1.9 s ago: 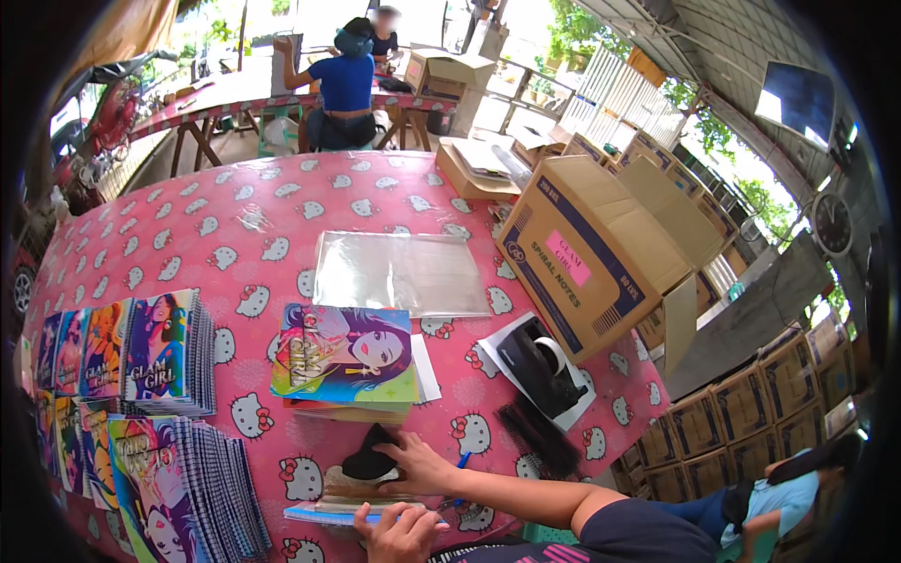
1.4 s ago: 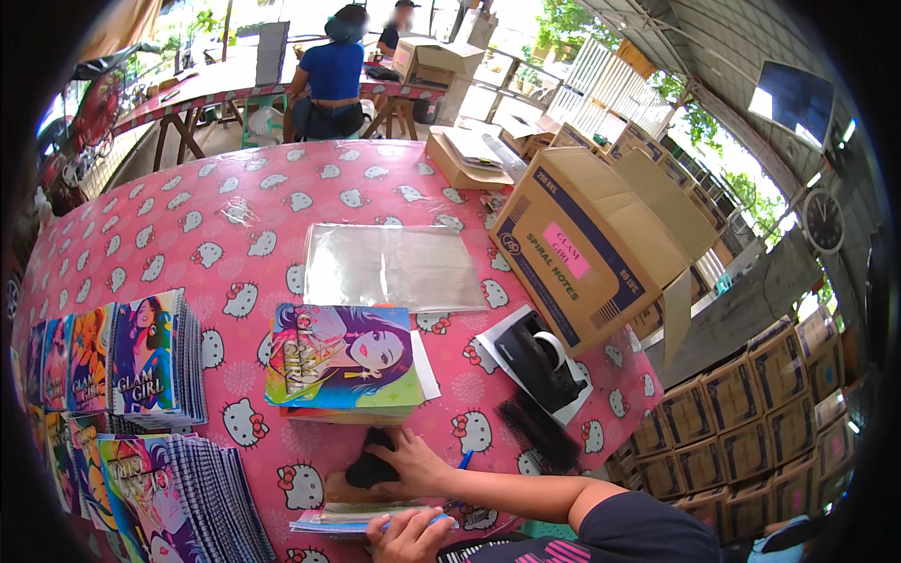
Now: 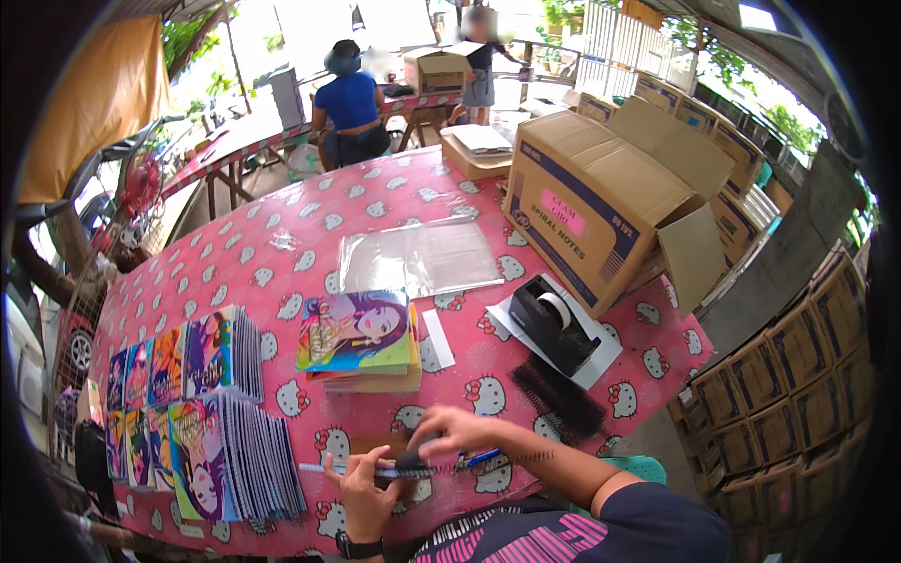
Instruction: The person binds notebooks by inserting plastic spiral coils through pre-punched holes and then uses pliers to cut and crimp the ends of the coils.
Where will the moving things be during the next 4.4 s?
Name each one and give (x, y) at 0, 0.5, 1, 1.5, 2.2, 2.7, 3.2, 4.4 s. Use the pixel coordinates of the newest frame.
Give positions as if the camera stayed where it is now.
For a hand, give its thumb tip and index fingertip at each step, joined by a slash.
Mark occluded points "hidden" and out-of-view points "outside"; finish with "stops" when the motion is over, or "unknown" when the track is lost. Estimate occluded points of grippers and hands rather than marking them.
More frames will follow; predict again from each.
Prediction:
black rubber pad: (414, 453) (405, 438) (424, 439) (409, 433) (435, 409) stops
blue-handled pliers: (476, 459) (476, 459) (476, 459) (476, 459) (473, 448) (475, 464) (457, 450) (413, 485)
colorful Glam Girl notebook: (369, 472) (375, 466) (381, 464) (376, 463) (373, 473) (377, 454) (377, 449) (375, 458)
black spiral coil: (472, 463) (450, 460) (436, 462) (430, 457) (455, 470) (418, 430) (424, 426) (428, 437)
left hand: (400, 473)/(386, 452) (384, 474)/(372, 453) (385, 465)/(374, 455) (385, 457)/(373, 445) (381, 490)/(378, 479) (385, 447)/(375, 440) (388, 447)/(377, 439) (395, 461)/(388, 455)
right hand: (427, 453)/(415, 441) (417, 447)/(410, 435) (440, 441)/(416, 440) (423, 437)/(401, 427) (483, 433)/(464, 420) (487, 450)/(483, 440) (457, 472)/(452, 457) (417, 477)/(415, 470)

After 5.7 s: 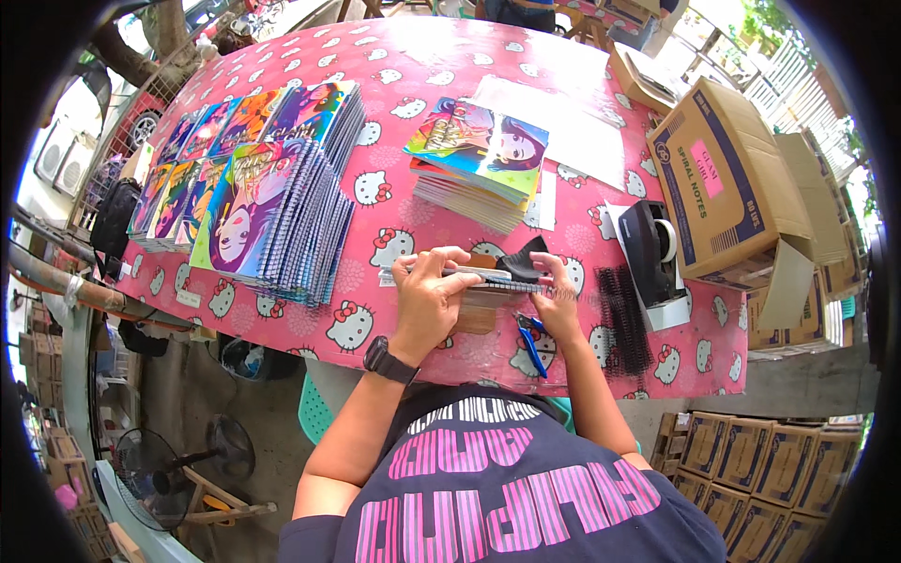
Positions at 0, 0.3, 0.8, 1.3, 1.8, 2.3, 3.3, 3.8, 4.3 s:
blue-handled pliers: (531, 338) (531, 338) (531, 338) (530, 340) (521, 350) (490, 318) (477, 320) (472, 317) (547, 361)
black spiral coil: (518, 286) (515, 282) (523, 271) (521, 272) (528, 276) stops
left hand: (461, 287)/(475, 278) (471, 280)/(477, 271) (474, 260)/(477, 257) (473, 280)/(478, 260) (472, 279)/(477, 260) (474, 277)/(477, 260) (472, 271)/(477, 260) (471, 274)/(477, 262) (478, 276)/(483, 255)
right hand: (534, 289)/(532, 259) (507, 306)/(501, 275) (507, 312)/(499, 292) (537, 335)/(533, 315) (508, 343)/(505, 325) (483, 303)/(481, 295) (474, 303)/(474, 294) (474, 298)/(472, 288) (549, 349)/(544, 333)

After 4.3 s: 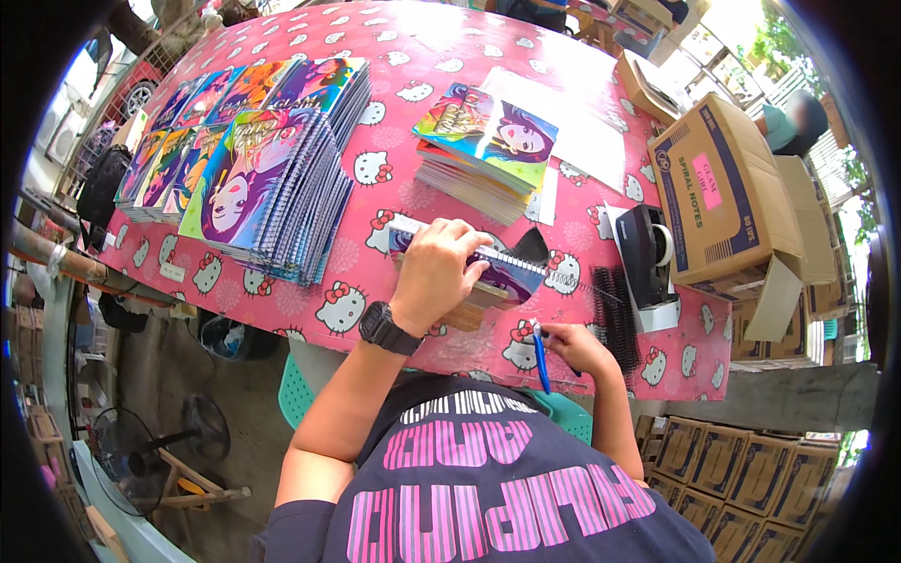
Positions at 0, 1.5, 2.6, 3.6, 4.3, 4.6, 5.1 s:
black rubber pad: (531, 248) (513, 254) (472, 252) (444, 227) stops
colorful Glam Girl notebook: (467, 263) (455, 275) (439, 271) (456, 278) (467, 275) (433, 242) (250, 179)
black spiral coil: (535, 269) (526, 301) (496, 282) (480, 285) (470, 252) (425, 221) (302, 191)
left hand: (482, 264)/(489, 243) (448, 291)/(460, 257) (410, 264)/(397, 233) (414, 254)/(417, 238) (460, 254)/(460, 244) (430, 216)/(405, 177) (198, 223)/(173, 216)
right hand: (542, 343)/(538, 327) (507, 294)/(495, 268) (491, 276)/(463, 260) (454, 263)/(447, 221) (465, 259)/(483, 242) (455, 222)/(459, 206) (329, 99)/(332, 84)

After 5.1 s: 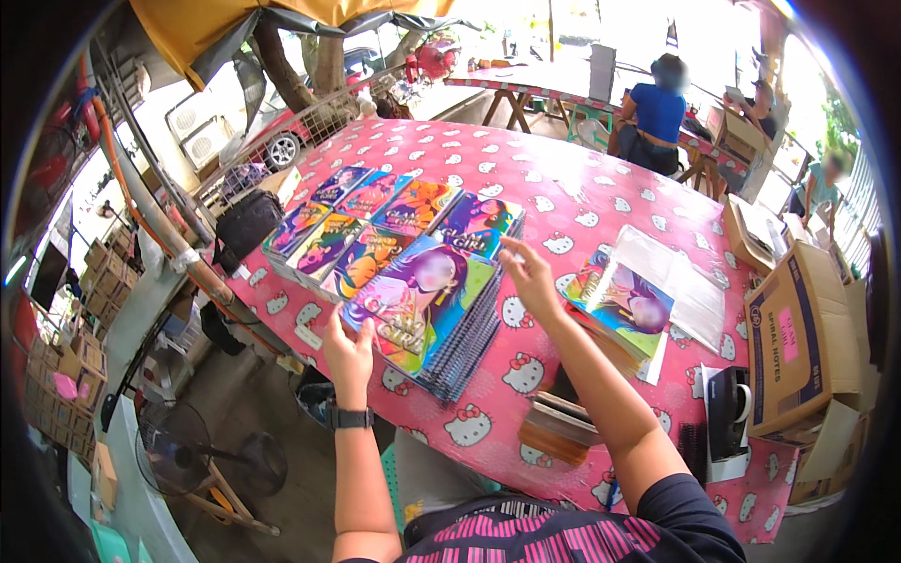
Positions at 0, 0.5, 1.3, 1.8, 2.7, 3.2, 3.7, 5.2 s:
blue-handled pliers: (612, 494) (612, 494) (612, 494) (612, 494) (612, 494) (612, 494) (619, 479) (643, 477)
colorful Glam Girl notebook: (619, 298) (619, 298) (616, 304) (600, 385) (578, 417) (574, 423) (579, 421) (595, 414)
left hand: (364, 319)/(341, 302) (350, 310)/(363, 299) (412, 336)/(398, 323) (539, 378)/(535, 359) (551, 443)/(573, 428) (560, 446)/(570, 433) (580, 439)/(589, 430) (574, 397)/(551, 353)
right hand: (501, 254)/(502, 238) (488, 260)/(485, 263) (650, 325)/(651, 332) (644, 405)/(650, 395) (604, 437)/(611, 419) (608, 448)/(635, 417) (625, 483)/(632, 472) (657, 436)/(654, 424)

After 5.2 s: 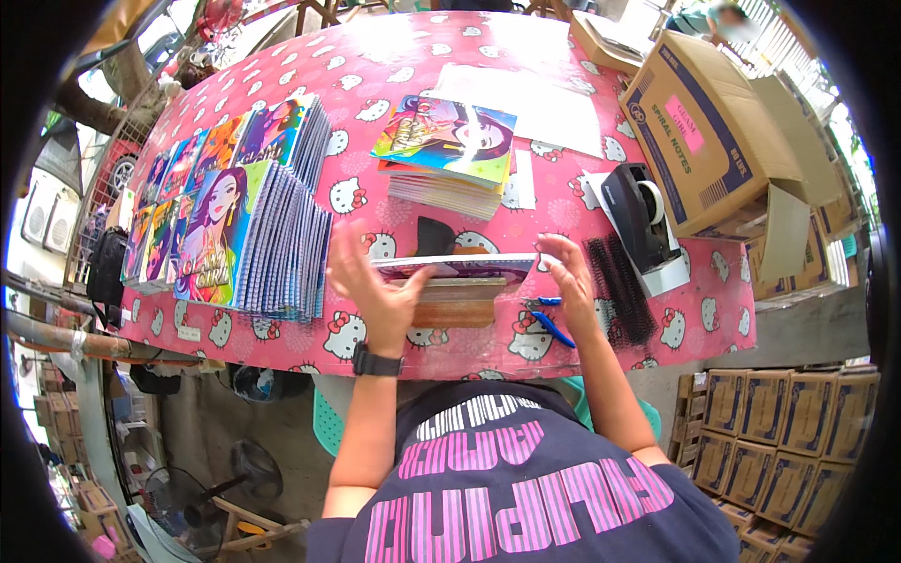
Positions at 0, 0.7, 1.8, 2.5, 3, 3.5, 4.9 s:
black rubber pad: (435, 236) (435, 236) (435, 236) (421, 257) (486, 276) (500, 284) (477, 259)
colorful Glam Girl notebook: (453, 266) (418, 274) (413, 276) (417, 281) (409, 279) (414, 284) (424, 282)
black spiral coil: hidden hidden (526, 294) (525, 300) (524, 305) (528, 322) (498, 299)
left hand: (423, 257)/(363, 221) (482, 289)/(447, 241) (480, 290)/(482, 281) (498, 307)/(499, 296) (487, 307)/(486, 298) (483, 317)/(480, 299) (436, 293)/(425, 259)
right hand: (552, 264)/(544, 251) (602, 268)/(613, 255) (511, 294)/(499, 283) (427, 277)/(416, 238) (493, 273)/(474, 272) (512, 278)/(487, 278) (479, 273)/(474, 265)

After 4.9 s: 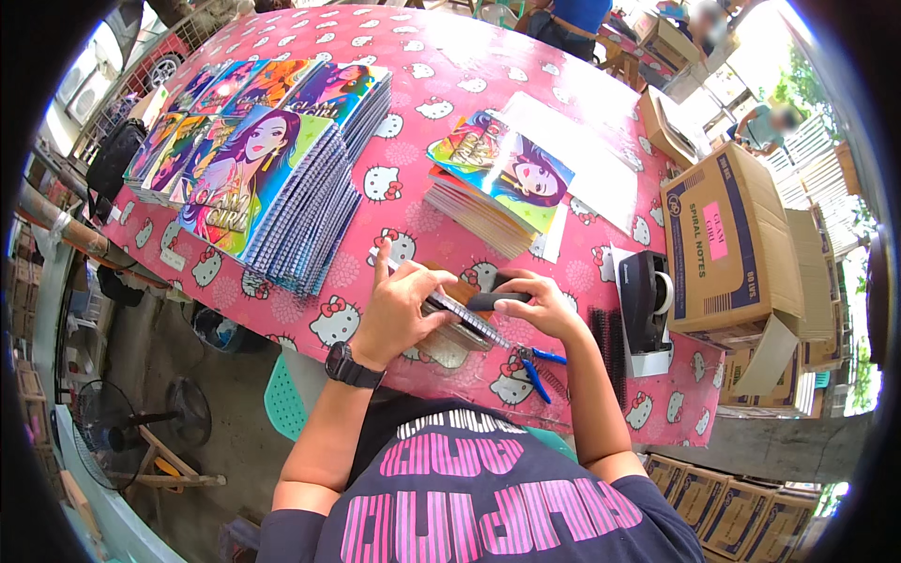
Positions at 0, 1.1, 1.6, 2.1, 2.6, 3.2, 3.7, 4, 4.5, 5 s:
black rubber pad: (496, 297) (456, 281) (429, 253) (451, 260) hidden hidden (515, 280) stops
colorful Glam Girl notebook: (443, 303) (444, 301) (448, 300) (453, 301) (453, 306) (442, 287) (270, 147) (263, 168) (256, 169) (256, 169)
colorful Glam Girl notebook: (503, 166) (503, 166) (503, 166) (503, 166) (503, 166) (503, 166) (503, 166) (518, 175) (481, 292) (430, 300)
black spiral coil: (504, 342) (491, 325) (461, 302) (458, 300) (455, 284) (426, 250) (316, 160) (305, 186) (294, 189) (294, 189)
left hand: (450, 317)/(453, 281) (395, 271)/(384, 239) (393, 267)/(386, 237) (398, 268)/(396, 240) (453, 290)/(436, 262) (414, 264)/(359, 228) (207, 146)/(203, 131) (225, 136)/(212, 107) (399, 266)/(400, 244) (385, 284)/(380, 247)
right hand: (497, 313)/(492, 302) (479, 285)/(454, 279) (436, 256)/(435, 253) (445, 270)/(445, 250) (448, 294)/(453, 261) (468, 260)/(468, 225) (554, 196)/(580, 192) (561, 210)/(566, 214) (517, 338)/(529, 323) (483, 343)/(509, 305)

